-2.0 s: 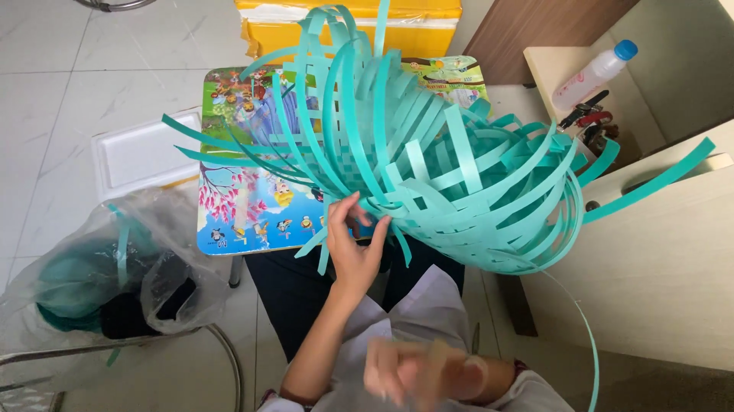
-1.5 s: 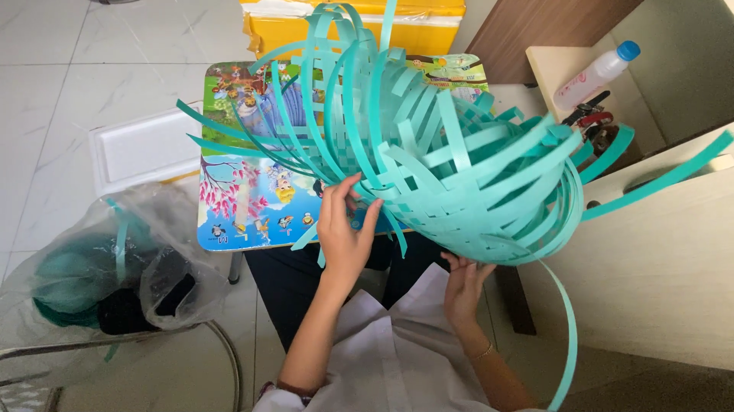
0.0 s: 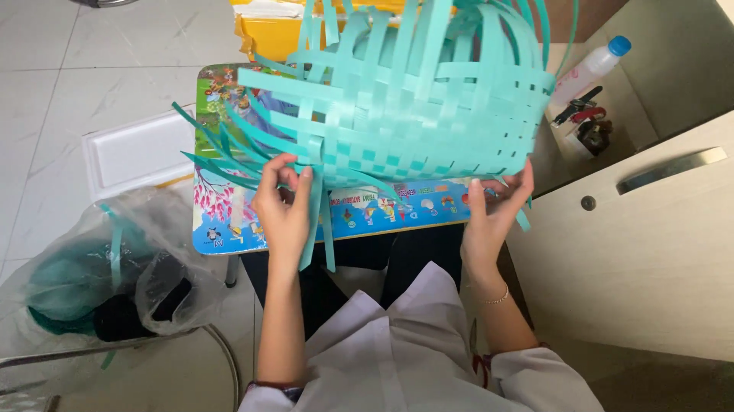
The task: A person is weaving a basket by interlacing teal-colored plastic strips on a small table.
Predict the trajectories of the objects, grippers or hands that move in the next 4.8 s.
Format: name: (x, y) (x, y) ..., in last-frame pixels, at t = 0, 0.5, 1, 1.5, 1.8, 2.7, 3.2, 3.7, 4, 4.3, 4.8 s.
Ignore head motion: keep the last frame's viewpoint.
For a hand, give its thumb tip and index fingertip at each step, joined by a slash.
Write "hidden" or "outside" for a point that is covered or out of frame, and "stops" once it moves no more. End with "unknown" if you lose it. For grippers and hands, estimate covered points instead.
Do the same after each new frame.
teal woven plastic basket: (401, 109) (391, 165) (387, 162) (393, 167) (389, 164) (389, 167) (384, 164) (385, 162) (380, 160) stops
left hand: (307, 171)/(299, 163) (307, 280)/(309, 285) (370, 206)/(360, 194) (387, 201)/(378, 208) (388, 215)/(382, 179) (378, 232)/(365, 222) (374, 218)/(373, 229) (330, 221)/(318, 196) (338, 233)/(329, 212) (353, 231)/(340, 201) (362, 224)/(340, 220)
right hand: (476, 181)/(527, 163) (447, 227)/(505, 197) (443, 236)/(501, 213) (436, 251)/(471, 236) (417, 237)/(420, 206) (415, 198)/(405, 187) (397, 241)/(407, 231) (402, 230)/(399, 220) (404, 226)/(402, 217) stops

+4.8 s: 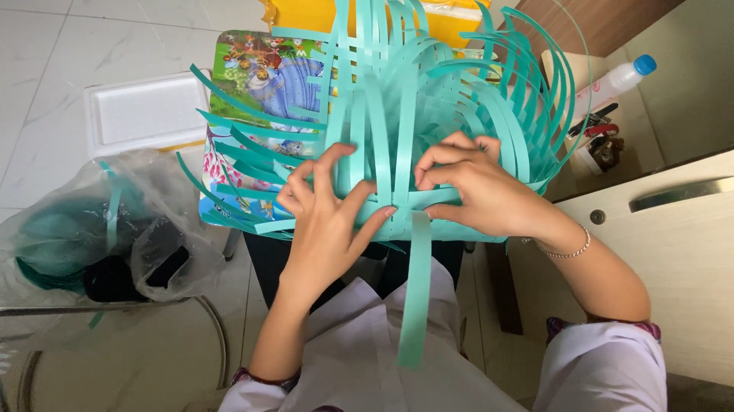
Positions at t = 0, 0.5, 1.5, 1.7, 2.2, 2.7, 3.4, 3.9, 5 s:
teal woven plastic basket: (415, 143) (415, 143) (434, 147) (435, 146) (434, 146) (435, 145) (441, 144) (440, 144) (447, 145)
left hand: (391, 207)/(369, 200) (384, 209)/(361, 218) (397, 210)/(394, 186) (400, 210)/(391, 180) (407, 213)/(397, 171) (392, 206)/(403, 190) (429, 208)/(419, 142) (406, 245)/(407, 170) (415, 183)/(397, 156)
right hand: (428, 215)/(427, 201) (428, 220)/(427, 203) (410, 203)/(395, 199) (419, 196)/(400, 195) (418, 211)/(405, 192) (428, 180)/(411, 162) (446, 171)/(435, 143) (453, 164)/(447, 130) (452, 192)/(433, 146)

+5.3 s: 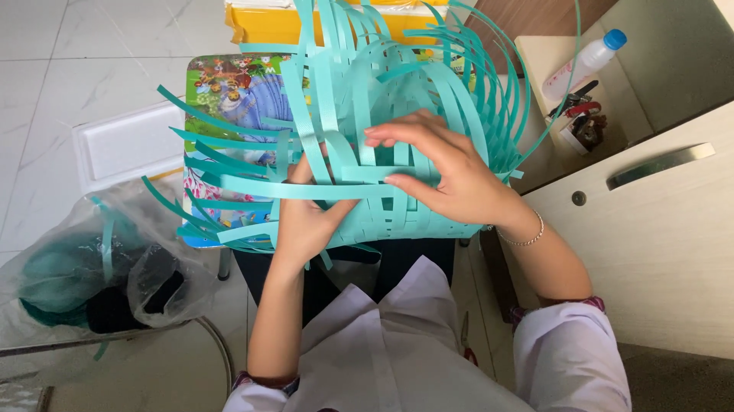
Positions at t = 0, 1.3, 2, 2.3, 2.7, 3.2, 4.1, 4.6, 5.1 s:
teal woven plastic basket: (390, 147) (380, 149) (380, 150) (383, 150) (383, 153) (387, 156) (382, 161) stops
left hand: (363, 186)/(330, 134) (354, 203)/(318, 204) (371, 226)/(355, 221) (363, 210)/(324, 217) (374, 204)/(348, 212) (375, 212)/(343, 213) (371, 220)/(336, 207) (340, 215)/(302, 166) (337, 221)/(284, 161)
right hand: (388, 172)/(369, 136) (375, 189)/(373, 178) (382, 176)/(390, 169) (387, 188)/(393, 177) (392, 199)/(387, 187) (376, 196)/(401, 196) (364, 209)/(371, 196) (371, 205)/(363, 192) (374, 202)/(367, 191)

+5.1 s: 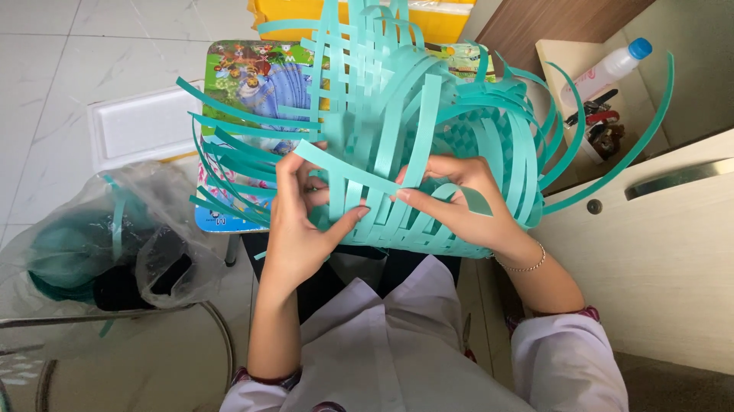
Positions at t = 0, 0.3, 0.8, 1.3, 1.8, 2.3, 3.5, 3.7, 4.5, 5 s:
left hand: (360, 212)/(314, 149) (363, 222)/(300, 148) (365, 243)/(323, 170) (376, 207)/(349, 155) (347, 189)/(310, 138) (368, 192)/(352, 172) (331, 195)/(335, 178) (315, 189)/(321, 165) (314, 200)/(317, 167) (321, 200)/(319, 166)
right hand: (401, 196)/(395, 184) (400, 187)/(395, 180) (404, 177)/(399, 170) (400, 199)/(396, 175) (407, 191)/(401, 179) (397, 169)/(394, 156) (399, 164)/(382, 139) (400, 170)/(388, 177) (400, 185)/(393, 196) (403, 175)/(392, 187)

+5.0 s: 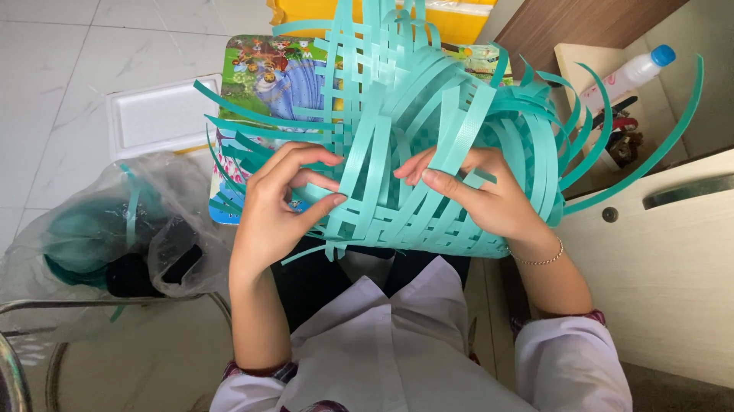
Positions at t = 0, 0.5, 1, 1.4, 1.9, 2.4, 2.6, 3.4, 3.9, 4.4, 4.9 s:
teal woven plastic basket: (427, 151) (420, 148) (412, 138) (419, 128) (430, 127) (432, 124) (427, 124) (432, 124) (431, 123) (433, 124) (427, 125)
left hand: (339, 197)/(340, 162) (333, 194)/(324, 150) (315, 206)/(297, 142) (315, 198)/(307, 156) (380, 215)/(382, 210) (348, 196)/(338, 176) (334, 191)/(325, 193) (386, 190)/(382, 185) (385, 195)/(394, 187) (370, 203)/(353, 191) (340, 185)/(349, 190)
right hand: (423, 174)/(412, 186) (415, 145)/(404, 154) (428, 127)/(416, 134) (439, 107)/(430, 118) (437, 88)/(421, 106) (445, 71)/(428, 86) (438, 72)/(423, 87) (436, 77)/(418, 93) (447, 68)/(428, 88) (448, 74)/(428, 93) (437, 82)/(422, 97)

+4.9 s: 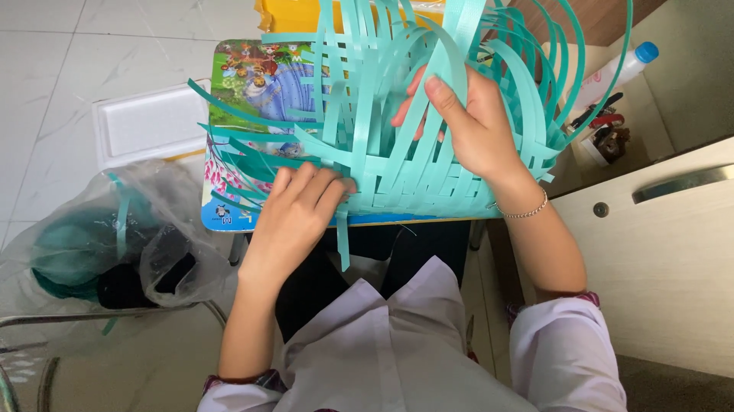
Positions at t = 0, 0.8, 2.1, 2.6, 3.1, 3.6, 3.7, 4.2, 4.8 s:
teal woven plastic basket: (419, 124) (432, 137) (425, 134) (422, 135) (425, 132) (431, 129) (423, 128) (440, 119) (432, 122)
left hand: (333, 186)/(342, 190) (343, 226)/(337, 223) (318, 201)/(316, 197) (307, 211)/(307, 211) (335, 200)/(303, 157) (435, 219)/(431, 170) (429, 214)/(421, 167) (433, 199)/(420, 155) (423, 207)/(397, 169)
right hand: (427, 80)/(413, 96) (478, 146)/(451, 159) (485, 131)/(457, 146) (460, 136)/(436, 152) (448, 127)/(424, 142) (452, 111)/(463, 97) (507, 133)/(517, 112) (464, 207)/(495, 163) (460, 206)/(486, 179)

